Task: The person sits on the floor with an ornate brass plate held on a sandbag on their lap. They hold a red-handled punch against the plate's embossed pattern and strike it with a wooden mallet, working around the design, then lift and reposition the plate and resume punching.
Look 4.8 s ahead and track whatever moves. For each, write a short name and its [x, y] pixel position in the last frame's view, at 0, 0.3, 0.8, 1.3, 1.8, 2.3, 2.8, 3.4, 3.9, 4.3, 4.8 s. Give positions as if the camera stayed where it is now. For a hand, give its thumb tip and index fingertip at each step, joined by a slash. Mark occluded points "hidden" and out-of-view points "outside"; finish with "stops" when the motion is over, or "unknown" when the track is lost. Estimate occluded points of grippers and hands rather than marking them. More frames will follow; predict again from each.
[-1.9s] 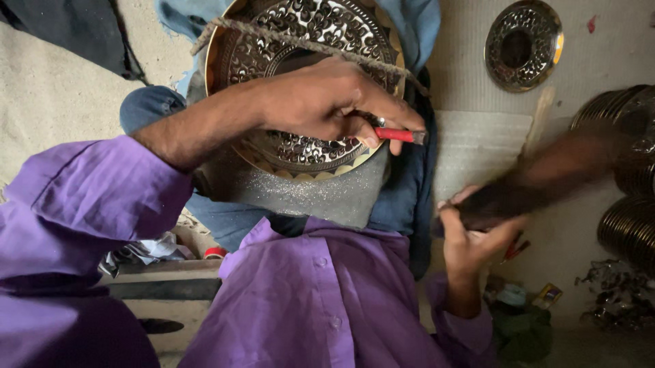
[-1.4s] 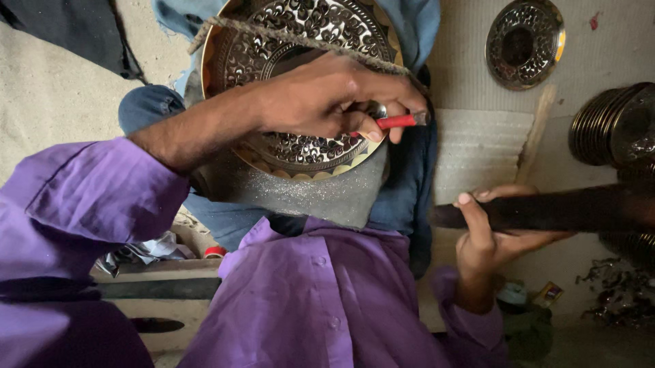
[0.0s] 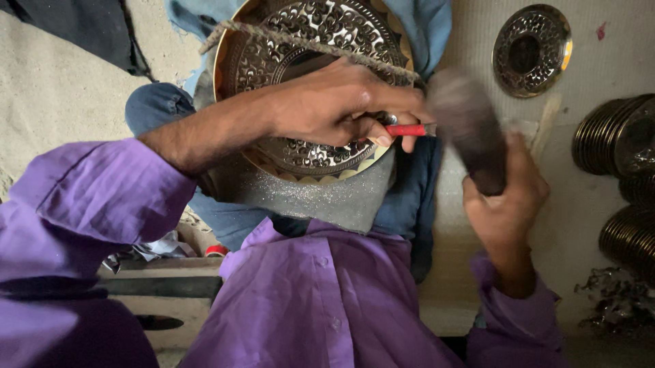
red-handled metal punch: [406, 130] [402, 111] [313, 25] [376, 96] [382, 157] [381, 159] [381, 157] [376, 163] [375, 167] [378, 167] [384, 169]
dark wooden mallet: [473, 138] [564, 123] [512, 157] [552, 162] [515, 234] [575, 315] [460, 190] [455, 190] [534, 213] [535, 217] [562, 225]
left hand: [380, 136]/[433, 115] [382, 119]/[435, 94] [331, 59]/outside [375, 125]/[402, 67] [360, 171]/[417, 158] [358, 174]/[412, 163] [355, 172]/[413, 158] [353, 178]/[410, 167] [352, 179]/[410, 171] [356, 179]/[412, 170] [363, 189]/[417, 163]
right hand: [467, 176]/[512, 139] [462, 163]/[513, 133] [424, 149]/[442, 145] [432, 178]/[453, 176] [442, 235]/[499, 231] [503, 264]/[534, 265] [445, 219]/[481, 209] [452, 214]/[481, 202] [453, 218]/[496, 201] [460, 215]/[493, 203] [487, 217]/[538, 213]

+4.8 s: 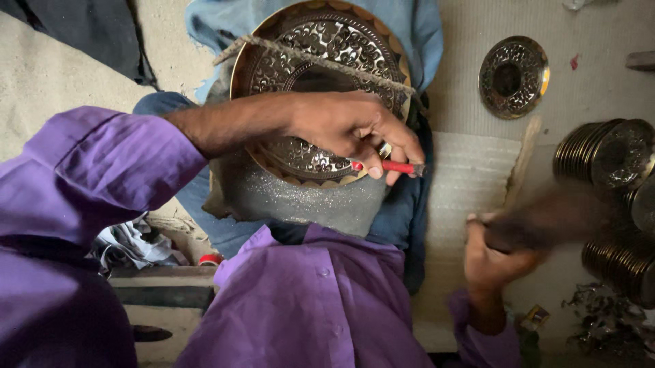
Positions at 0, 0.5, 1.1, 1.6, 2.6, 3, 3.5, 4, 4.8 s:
red-handled metal punch: [396, 167] [395, 183] [390, 144] [425, 158] [454, 179] [453, 185] [448, 177] [450, 180] [438, 178]
dark wooden mallet: [537, 222] [515, 223] [502, 254] [515, 217] [564, 189] [551, 185] outside [578, 168] [523, 176]
left hand: [379, 182]/[422, 163] [378, 196]/[421, 186] [385, 170]/[407, 130] [418, 182]/[441, 144] [443, 204]/[482, 161] [441, 210]/[480, 167] [435, 199]/[470, 159] [435, 201]/[472, 167] [420, 193]/[467, 162]
right hand: [477, 216]/[519, 212] [454, 225]/[497, 208] [419, 226]/[458, 218] [441, 225]/[470, 218] [491, 221]/[537, 209] [500, 225]/[574, 192] [573, 222]/[639, 202] [522, 219]/[562, 170] [513, 211]/[552, 170]

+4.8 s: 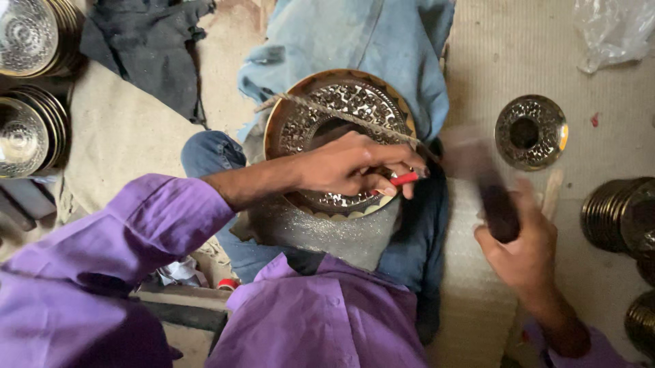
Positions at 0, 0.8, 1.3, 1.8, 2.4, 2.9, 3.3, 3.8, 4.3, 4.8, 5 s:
red-handled metal punch: [404, 179] [397, 177] [397, 174] [395, 193] [318, 164] [312, 167] [307, 169] [301, 172] [314, 164] [309, 166] [314, 161]
dark wooden mallet: [486, 189] [470, 187] [527, 176] [459, 200] [470, 249] [483, 246] [473, 242] [475, 242] [466, 198] [427, 150] [418, 174]
large ornate brass plate: [340, 143] [340, 143] [340, 143] [340, 143] [340, 143] [340, 143] [340, 143] [340, 143] [340, 143] [325, 165] [331, 169]
left hand: [391, 191]/[426, 167] [387, 191]/[420, 165] [391, 191]/[412, 159] [384, 212]/[408, 188] [329, 183]/[322, 150] outside/[361, 364] [313, 339]/[328, 330] [304, 185]/[302, 155] [315, 175]/[313, 153] [311, 178]/[309, 154] [314, 175]/[313, 150]
right hand: [481, 221]/[506, 183] [482, 223]/[497, 182] [494, 212]/[537, 175] [472, 242]/[487, 190] [413, 234]/[440, 224] [407, 230]/[430, 228] [406, 230]/[446, 223] [404, 231]/[453, 222] [405, 222]/[430, 203] [380, 203]/[403, 195] [378, 214]/[399, 206]

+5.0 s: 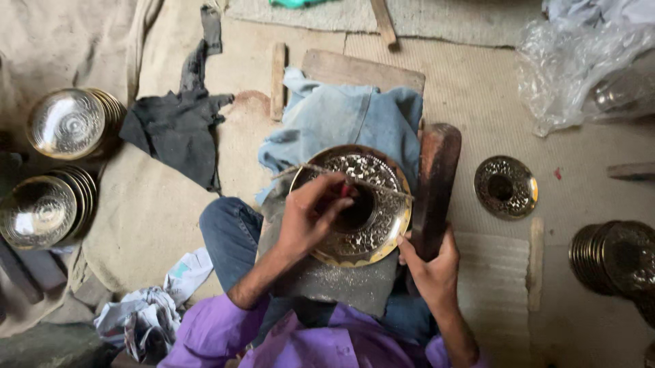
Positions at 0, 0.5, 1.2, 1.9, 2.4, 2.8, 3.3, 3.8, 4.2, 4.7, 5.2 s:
red-handled metal punch: [345, 189] [351, 202] [364, 213] [364, 209] [359, 208] [356, 204] stops
dark wooden mallet: [432, 199] [442, 187] [447, 232] [486, 166] [406, 182] [409, 182] [403, 183] [406, 165] [406, 166] [397, 194] [414, 168]
large ornate brass plate: [351, 205] [353, 207] [359, 192] stops
left hand: [345, 201]/[344, 179] [355, 214]/[350, 191] [363, 223]/[366, 200] [364, 222]/[365, 198] [360, 220]/[359, 198] [359, 216]/[356, 193] [358, 215]/[356, 192] [352, 213]/[352, 192] [349, 215]/[350, 192] [347, 213]/[351, 190] [349, 210]/[354, 187]
right hand: [401, 239]/[419, 230] [406, 231]/[423, 221] [422, 259]/[442, 249] [448, 222]/[488, 173] [433, 221]/[417, 175] [437, 222]/[427, 169] [429, 220]/[420, 170] [432, 218]/[415, 163] [429, 216]/[417, 165] [429, 217]/[416, 166] [426, 219]/[422, 161]

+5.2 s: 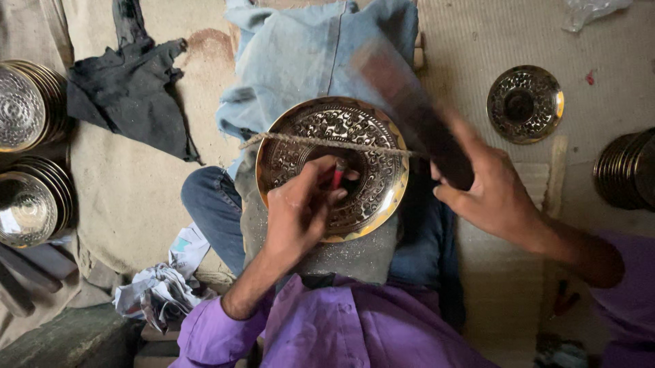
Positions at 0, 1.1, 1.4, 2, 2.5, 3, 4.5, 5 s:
red-handled metal punch: [338, 178] [335, 181] [337, 182] [342, 182] [340, 184] [340, 183] [332, 180] [309, 180]
dark wooden mallet: [418, 118] [461, 175] [446, 168] [402, 148] [407, 162] [403, 121] [403, 121] [412, 141]
left hand: [335, 191]/[335, 162] [345, 192]/[328, 167] [347, 195]/[332, 168] [350, 195]/[341, 168] [346, 194]/[339, 170] [341, 194]/[338, 169] [337, 193]/[330, 168] [324, 187]/[308, 163]
right hand: [439, 185]/[428, 108] [414, 204]/[437, 192] [420, 205]/[438, 196] [442, 181]/[442, 120] [442, 183]/[410, 118] [444, 182]/[412, 112] [439, 174]/[407, 112] [434, 186]/[447, 122]

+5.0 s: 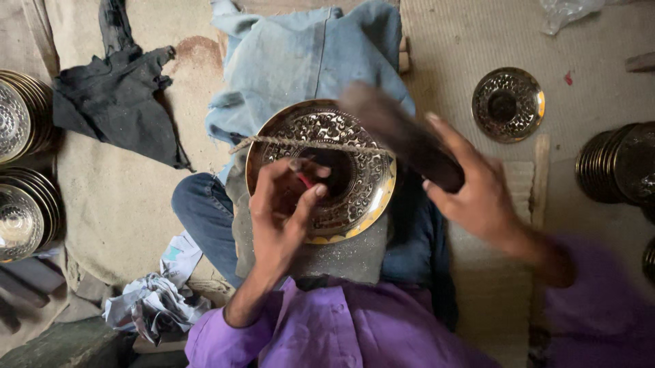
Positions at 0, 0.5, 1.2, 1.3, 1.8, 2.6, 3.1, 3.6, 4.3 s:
red-handled metal punch: [305, 180] [340, 184] [352, 190] [350, 190] [349, 189] [347, 190] [345, 188] [343, 184] [350, 198]
dark wooden mallet: [405, 139] [461, 164] [420, 142] [477, 111] [415, 155] [408, 148] [404, 151] [458, 112] [412, 177]
left hand: [320, 186]/[303, 163] [353, 203]/[337, 166] [356, 206]/[354, 170] [356, 206]/[351, 171] [354, 205]/[348, 171] [347, 202]/[348, 173] [349, 201]/[348, 171] [345, 198]/[343, 167] [348, 215]/[355, 181]
right hand: [429, 182]/[439, 119] [418, 216]/[438, 185] [443, 186]/[465, 118] [448, 184]/[486, 101] [451, 196]/[430, 134] [444, 195]/[428, 127] [447, 188]/[425, 126] [446, 181]/[478, 91] [442, 216]/[436, 163]

